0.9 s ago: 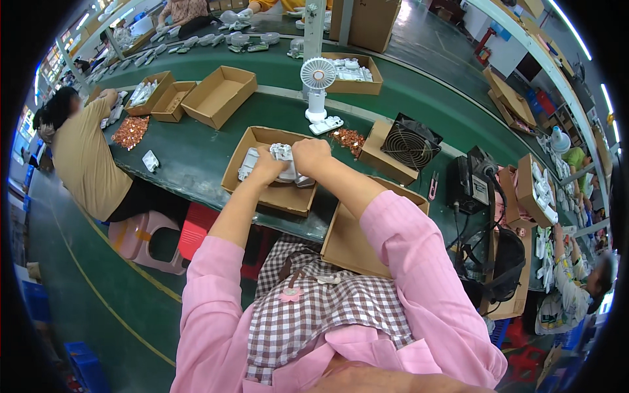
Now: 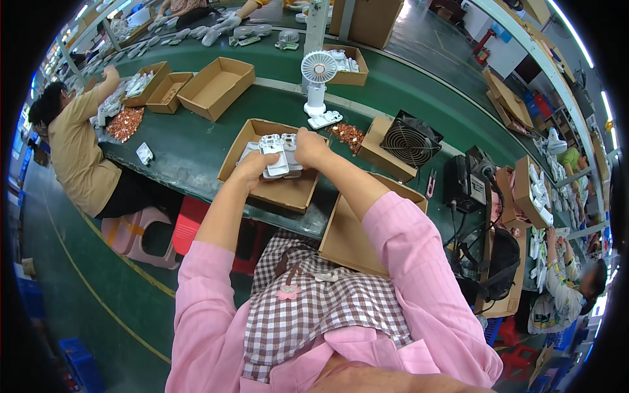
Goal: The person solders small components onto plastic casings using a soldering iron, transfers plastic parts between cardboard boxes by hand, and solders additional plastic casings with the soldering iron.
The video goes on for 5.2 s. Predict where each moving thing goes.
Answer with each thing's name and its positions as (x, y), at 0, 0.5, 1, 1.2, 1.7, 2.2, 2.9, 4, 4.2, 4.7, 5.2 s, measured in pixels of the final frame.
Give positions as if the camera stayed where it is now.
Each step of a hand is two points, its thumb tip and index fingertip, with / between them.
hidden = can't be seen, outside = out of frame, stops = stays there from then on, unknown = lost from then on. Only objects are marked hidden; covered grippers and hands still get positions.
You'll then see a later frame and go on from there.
stack of white plastic casings: (279, 157) (278, 154) (262, 156) (233, 163) (219, 174) (262, 166) (361, 180) (364, 156) stops
white plastic casing: (248, 154) (248, 154) (248, 154) (248, 154) (248, 165) (283, 136) hidden hidden hidden hidden hidden
black-handled soldering iron: (487, 173) (487, 173) (487, 173) (487, 173) (487, 173) (487, 173) (487, 173) (436, 215) (422, 218) (416, 211) (415, 213)
left hand: (277, 155)/(279, 151) (284, 155)/(286, 154) (267, 153)/(269, 142) (226, 164)/(239, 149) (218, 181)/(228, 160) (269, 173)/(273, 150) (358, 195)/(375, 173) (378, 176)/(364, 151) (380, 177)/(365, 153) unknown
right hand: (301, 155)/(303, 141) (295, 157)/(297, 152) (284, 148)/(277, 137) (278, 147)/(265, 142) (263, 169)/(253, 151) (285, 135)/(287, 128) (440, 179)/(434, 169) (437, 217)/(441, 212) (415, 214)/(425, 214) (412, 202)/(418, 209) unknown

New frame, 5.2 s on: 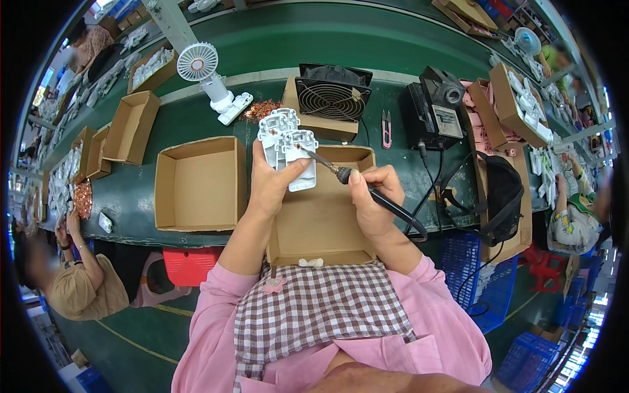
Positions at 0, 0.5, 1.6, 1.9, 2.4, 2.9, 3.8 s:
white plastic casing: (301, 161) (301, 162) hidden hidden (316, 198) (309, 215) (309, 215)

